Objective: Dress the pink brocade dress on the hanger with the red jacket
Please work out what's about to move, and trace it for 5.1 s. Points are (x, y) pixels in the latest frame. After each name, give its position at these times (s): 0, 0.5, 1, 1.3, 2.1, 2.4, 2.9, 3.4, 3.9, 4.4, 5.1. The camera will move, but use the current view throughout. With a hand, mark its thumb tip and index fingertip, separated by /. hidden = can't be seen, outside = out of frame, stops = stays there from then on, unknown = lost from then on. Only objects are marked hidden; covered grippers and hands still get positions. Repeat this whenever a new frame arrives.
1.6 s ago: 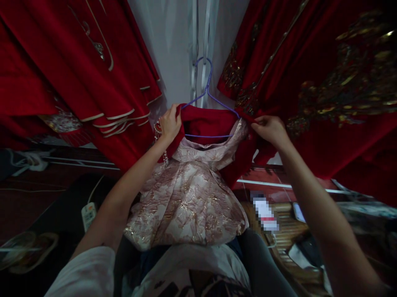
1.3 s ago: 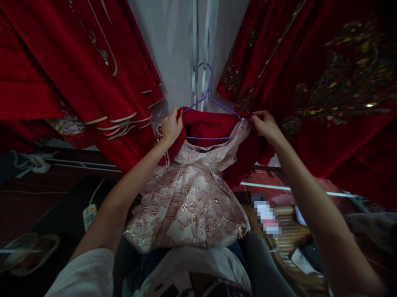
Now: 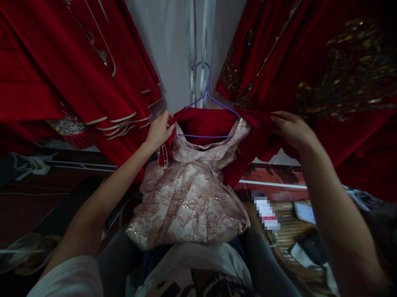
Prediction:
red jacket: (207, 124) (206, 124) (206, 123) (204, 124) (205, 129) (205, 129) (206, 128) (205, 128) (206, 129) stops
left hand: (174, 124)/(175, 117) (170, 124)/(171, 119) (174, 126)/(172, 121) (176, 127)/(174, 123) (201, 142)/(196, 139) (204, 144)/(201, 141) (205, 143)/(204, 140) (206, 143)/(207, 143) (204, 156)/(204, 139) (196, 156)/(197, 154) (203, 158)/(203, 153)
right hand: (268, 117)/(267, 115) (265, 136)/(266, 125) (261, 125)/(258, 121) (226, 128)/(234, 125) (209, 139)/(208, 138) (207, 141)/(209, 137) (209, 139)/(209, 137) (209, 141)/(210, 136) (216, 154)/(216, 137) (234, 147)/(237, 144) (211, 159)/(206, 156)

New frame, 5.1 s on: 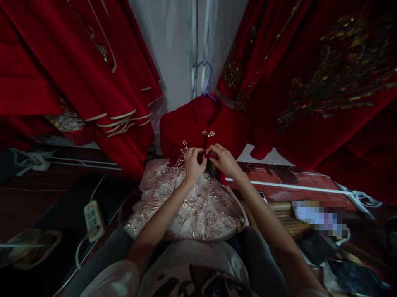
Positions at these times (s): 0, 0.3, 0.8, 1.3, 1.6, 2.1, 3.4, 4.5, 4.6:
left hand: (202, 156)/(202, 151) (188, 147)/(183, 143) (185, 144)/(186, 143) (186, 147)/(185, 142) (187, 145)/(186, 143) (185, 162)/(187, 156) (166, 158)/(167, 154) (182, 163)/(183, 161) (181, 161)/(182, 160)
right hand: (211, 157)/(206, 154) (199, 159)/(199, 151) (189, 145)/(189, 141) (188, 144)/(187, 140) (189, 141)/(186, 138) (201, 160)/(197, 157) (198, 167)/(199, 163) (191, 165)/(190, 162) (187, 162)/(186, 159)

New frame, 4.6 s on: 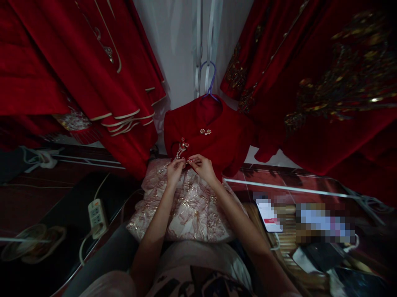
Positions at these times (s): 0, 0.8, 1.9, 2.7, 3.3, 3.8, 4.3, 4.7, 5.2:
left hand: (184, 162)/(185, 160) (185, 165)/(186, 162) (188, 165)/(186, 164) (189, 143)/(190, 142) (189, 143)/(190, 143) (190, 146)/(189, 144) (190, 145)/(189, 145) (192, 141)/(192, 142) (208, 135)/(209, 131)
right hand: (190, 162)/(189, 160) (189, 160)/(188, 159) (193, 169)/(192, 163) (205, 168)/(209, 165) (206, 167)/(210, 165) (206, 168)/(210, 165) (206, 168)/(210, 164) (207, 168)/(212, 165) (220, 169)/(229, 170)

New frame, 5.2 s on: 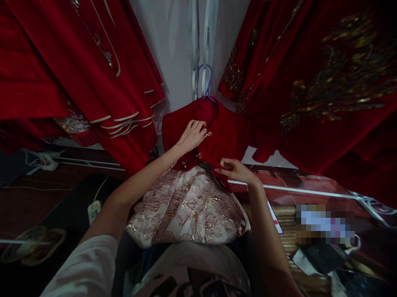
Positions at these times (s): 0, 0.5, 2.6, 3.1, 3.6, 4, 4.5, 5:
red jacket: (207, 135) (208, 136) (204, 123) (198, 138) (204, 146) stops
left hand: (206, 136)/(206, 132) (206, 135)/(207, 134) (161, 115)/(163, 117) (162, 118)/(167, 128) (164, 114)/(166, 115) (185, 139)/(184, 142) (205, 145)/(204, 146) (206, 145)/(206, 146)
right hand: (216, 170)/(226, 170) (232, 176)/(227, 169) (240, 111)/(243, 120) (244, 119)/(242, 128) (252, 121)/(250, 122) (238, 143)/(238, 146) (259, 129)/(258, 131) (262, 127)/(262, 129)

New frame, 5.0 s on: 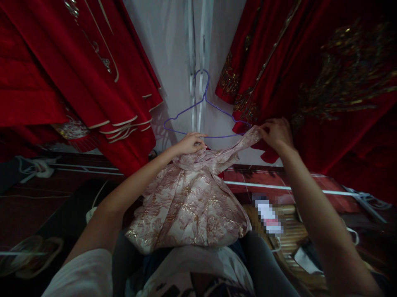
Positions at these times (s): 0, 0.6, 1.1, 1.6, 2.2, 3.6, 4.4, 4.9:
red jacket: (207, 148) (207, 148) (207, 148) (207, 148) (207, 148) (207, 148) (207, 148) (180, 156)
left hand: (205, 147)/(205, 148) (213, 147)/(213, 149) (158, 131)/(161, 133) (159, 129)/(163, 134) (159, 130)/(161, 138) unknown
right hand: (260, 128)/(259, 130) (250, 115)/(247, 116) (240, 113)/(240, 119) stops

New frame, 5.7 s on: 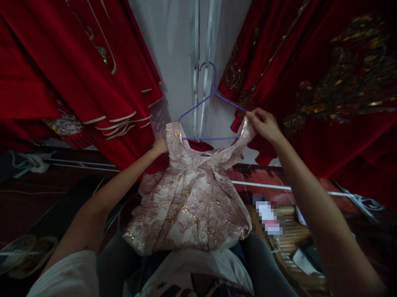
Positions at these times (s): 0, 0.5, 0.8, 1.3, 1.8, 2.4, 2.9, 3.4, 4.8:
red jacket: (160, 161) (158, 162) (158, 152) (177, 136) (177, 130) (188, 126) (195, 125) (205, 130) (209, 127)
left hand: (176, 136)/(175, 136) (161, 153)/(159, 151) (166, 127)/(164, 128) (190, 99)/(188, 104) (193, 88)/(192, 92) (198, 98)/(198, 100) (196, 96)/(196, 98) (190, 104)/(190, 110) (183, 130)/(182, 127)
right hand: (248, 113)/(248, 120) (247, 115)/(247, 120) (248, 113)/(250, 118) (249, 111)/(253, 118) (230, 109)/(240, 116) (209, 128)/(204, 130) (210, 131)/(213, 127) (260, 118)/(258, 111) (253, 124)/(254, 123)

